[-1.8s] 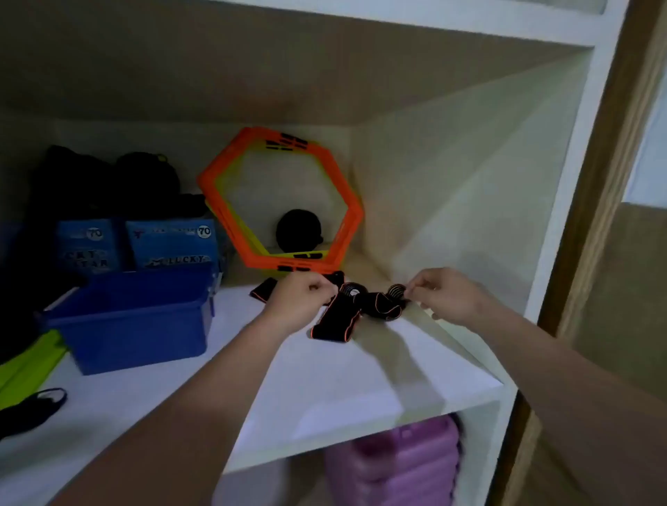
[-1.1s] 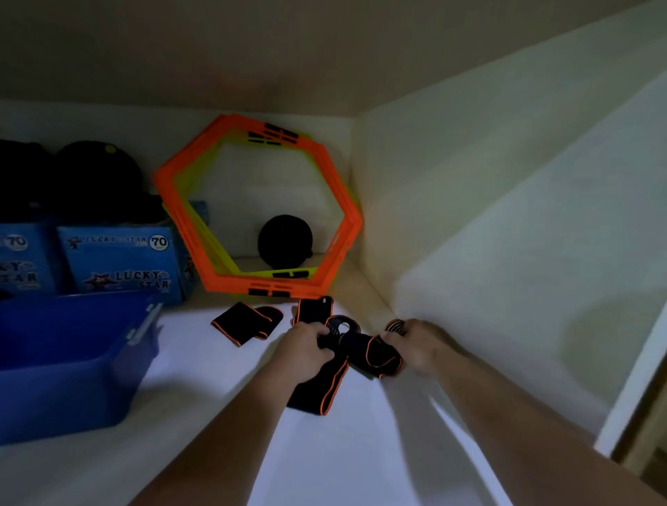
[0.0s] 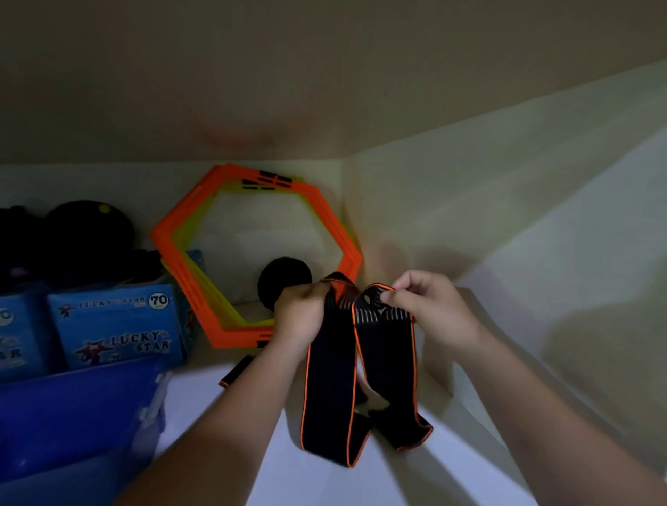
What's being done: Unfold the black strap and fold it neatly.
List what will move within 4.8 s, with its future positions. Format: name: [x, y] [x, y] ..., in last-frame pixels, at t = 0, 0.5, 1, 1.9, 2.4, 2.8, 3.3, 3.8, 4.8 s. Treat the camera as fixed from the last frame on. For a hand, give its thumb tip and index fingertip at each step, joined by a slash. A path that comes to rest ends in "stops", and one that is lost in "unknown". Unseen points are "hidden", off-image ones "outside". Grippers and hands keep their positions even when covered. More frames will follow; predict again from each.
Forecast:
black strap with orange edges: [330, 376] [334, 379] [335, 382] [337, 357] [375, 311] [360, 318] [351, 319] [361, 316] [362, 338]
black strap with orange edges: [391, 367] [391, 373] [392, 374] [384, 326] [351, 308] [366, 319] [378, 295] [364, 317] [390, 322]
left hand: [328, 281]/[324, 304] [338, 266]/[337, 296] [351, 293]/[352, 243] [329, 287]/[336, 291] [315, 211]/[371, 232] [360, 242]/[386, 237] [372, 235]/[362, 215] [362, 230]/[399, 221] [383, 417]/[384, 392]
right hand: [381, 299]/[395, 302] [368, 283]/[379, 285] [365, 273]/[376, 275] [347, 181]/[352, 184] [340, 160]/[350, 167] [354, 162]/[361, 169] [357, 149]/[363, 153] [365, 147]/[371, 158] [388, 158]/[390, 165]

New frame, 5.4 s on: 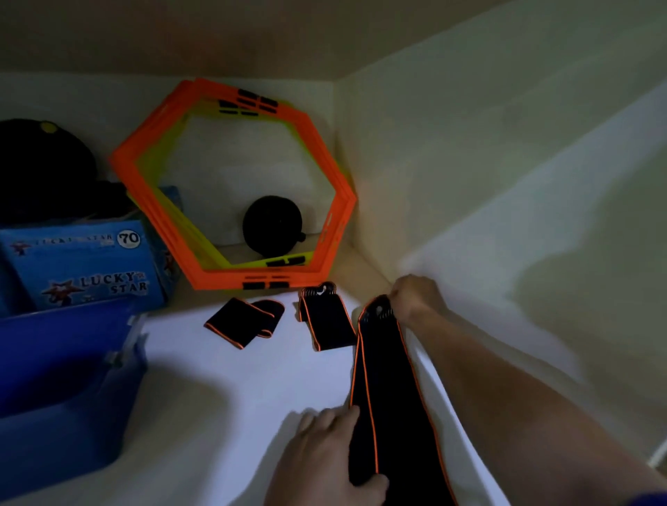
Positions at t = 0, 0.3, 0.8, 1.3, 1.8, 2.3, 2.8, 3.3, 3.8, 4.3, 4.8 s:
black strap with orange edges: [371, 407] [364, 421] [386, 425] [389, 426] [389, 397] [387, 393] [388, 387] [400, 402] [406, 404] [410, 394] [412, 394]
black strap with orange edges: [398, 402] [398, 416] [391, 420] [390, 421] [390, 393] [387, 391] [389, 386] [400, 400] [407, 402] [409, 393] [411, 393]
left hand: [388, 462]/[364, 375] [324, 454]/[328, 429] [354, 465]/[350, 457] outside/[403, 467] [365, 456]/[374, 447] [371, 437]/[368, 396] [377, 456]/[371, 450] [400, 481]/[400, 418] [377, 454]/[406, 419] [388, 397]/[368, 424] [371, 409]/[389, 364]
right hand: [395, 297]/[397, 300] [434, 385]/[428, 386] [439, 456]/[424, 450] outside/[402, 464] [426, 457]/[424, 466] [413, 427]/[411, 430] [417, 451]/[405, 431] [434, 456]/[417, 428] [432, 471]/[430, 447] [433, 419]/[440, 437] [438, 413]/[434, 378]

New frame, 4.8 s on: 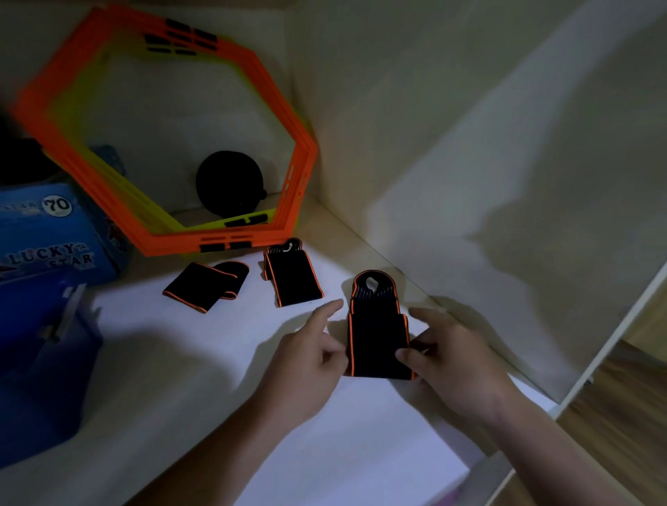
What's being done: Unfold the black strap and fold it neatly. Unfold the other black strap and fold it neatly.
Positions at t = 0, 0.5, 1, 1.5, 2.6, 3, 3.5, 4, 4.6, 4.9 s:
black strap with orange edges: [377, 334] [381, 334] [376, 326] [372, 329] [364, 244] [359, 259] stops
black strap with orange edges: [377, 334] [381, 334] [376, 326] [372, 329] [364, 244] [359, 259] stops
black strap with orange edges: [204, 286] [204, 286] [204, 286] [204, 286] [204, 286] [202, 275] [213, 331] [226, 357] [250, 355] [255, 349]
black strap with orange edges: [293, 274] [293, 274] [293, 274] [293, 274] [293, 274] [278, 267] [303, 309] [336, 349] [342, 364] [339, 360]
left hand: [338, 353]/[354, 308] [358, 346]/[352, 357] [350, 300]/[339, 336] [350, 323]/[347, 343] [333, 257]/[343, 268] [234, 283]/[240, 260] [253, 353]/[253, 324] [263, 324]/[256, 310] [197, 369]/[222, 352] [252, 357]/[240, 359]
right hand: [403, 349]/[399, 317] [409, 373]/[404, 356] [399, 325]/[409, 342] [394, 328]/[410, 346] [386, 256]/[382, 254] [267, 291]/[269, 262] [290, 366]/[287, 318] [315, 289]/[317, 290] [328, 317]/[324, 312] [321, 289]/[318, 286]

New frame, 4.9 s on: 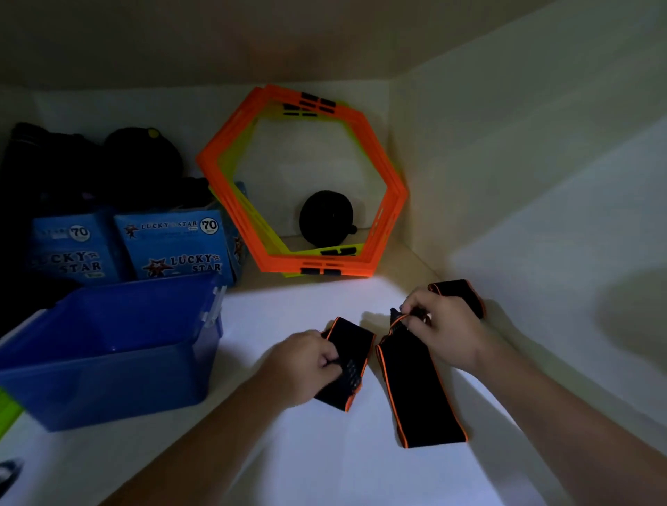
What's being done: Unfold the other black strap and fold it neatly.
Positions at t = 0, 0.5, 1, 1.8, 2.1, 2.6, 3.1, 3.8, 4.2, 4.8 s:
black strap with orange edges: [346, 363] [341, 295] [341, 349] [334, 361] [336, 360] [339, 348] [316, 273] [350, 273] [368, 289] [344, 391]
black strap with orange edges: [419, 391] [397, 371] [394, 358] [383, 354] [382, 354] [382, 342] [345, 256] [358, 268] [374, 289] [354, 390]
left hand: [342, 370]/[331, 370] [332, 219]/[332, 209] [342, 234]/[374, 223] [351, 239]/[366, 216] [359, 225]/[369, 211] [345, 213]/[361, 210] [326, 124]/[338, 116] [346, 203]/[326, 184] [371, 352]/[367, 315] [337, 430]/[330, 398]
right hand: [407, 321]/[405, 318] [372, 256]/[382, 254] [380, 219]/[383, 216] [368, 231]/[371, 227] [362, 230]/[378, 227] [360, 226]/[365, 223] [349, 135]/[361, 136] [359, 119]/[367, 123] [369, 135]/[380, 135] [354, 298]/[359, 302]

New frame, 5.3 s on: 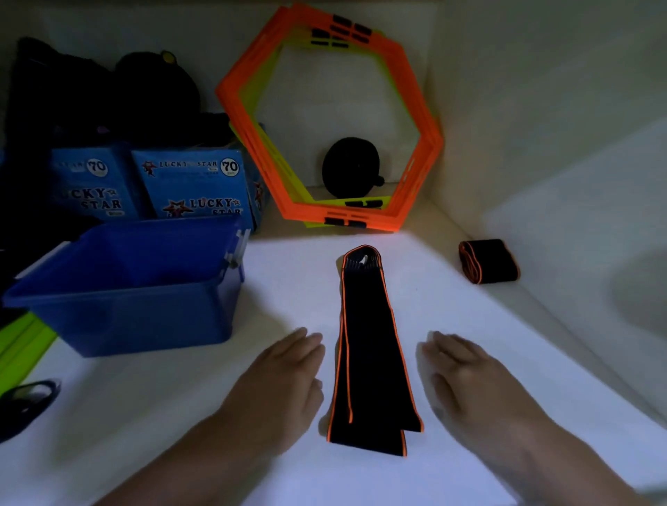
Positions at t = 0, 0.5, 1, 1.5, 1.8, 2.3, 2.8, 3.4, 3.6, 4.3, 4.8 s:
black strap with orange edges: [360, 353] [373, 352] [376, 350] [372, 329] [371, 324] [369, 319] [368, 313] [376, 328] [375, 328] [372, 323] [374, 307]
black strap with orange edges: [375, 344] [377, 351] [378, 349] [373, 328] [371, 324] [368, 319] [368, 313] [375, 328] [375, 328] [372, 324] [374, 307]
left hand: [312, 386]/[317, 361] [339, 391]/[337, 361] [341, 430]/[384, 377] [360, 385]/[360, 378] [353, 355]/[352, 354] [358, 348]/[348, 336] [356, 358]/[355, 355] [355, 363]/[346, 366] [355, 344]/[329, 363] [352, 365]/[371, 330] [348, 282]/[357, 298]
right hand: [439, 379]/[423, 356] [426, 398]/[400, 355] [423, 464]/[385, 384] [405, 378]/[394, 377] [401, 350]/[393, 354] [389, 340]/[399, 338] [399, 365]/[385, 348] [406, 358]/[406, 363] [398, 347]/[422, 365] [397, 373]/[383, 331] [387, 301]/[412, 327]

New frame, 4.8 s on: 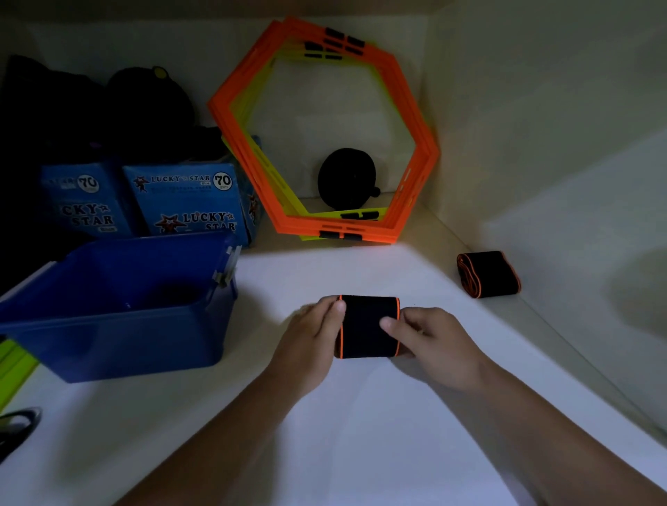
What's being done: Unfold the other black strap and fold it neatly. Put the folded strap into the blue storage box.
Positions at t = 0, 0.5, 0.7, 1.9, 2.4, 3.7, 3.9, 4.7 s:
black strap with orange edges: [368, 327] [374, 325] [383, 312] [499, 332] [541, 311] [555, 311] [555, 311] hidden
black strap with orange edges: [368, 327] [374, 325] [383, 312] [499, 332] [541, 311] [555, 311] [555, 311] hidden
left hand: [340, 301]/[350, 316] [364, 328]/[369, 281] [377, 304]/[370, 230] [470, 325]/[468, 317] [513, 302]/[487, 293] [411, 258]/[403, 267] [326, 251]/[322, 260] [36, 308]/[26, 295]
right hand: [382, 320]/[408, 347] [389, 333]/[370, 254] [373, 330]/[381, 254] [515, 316]/[509, 315] [547, 385]/[530, 340] [455, 278]/[456, 250] [383, 270]/[383, 240] [150, 300]/[196, 259]

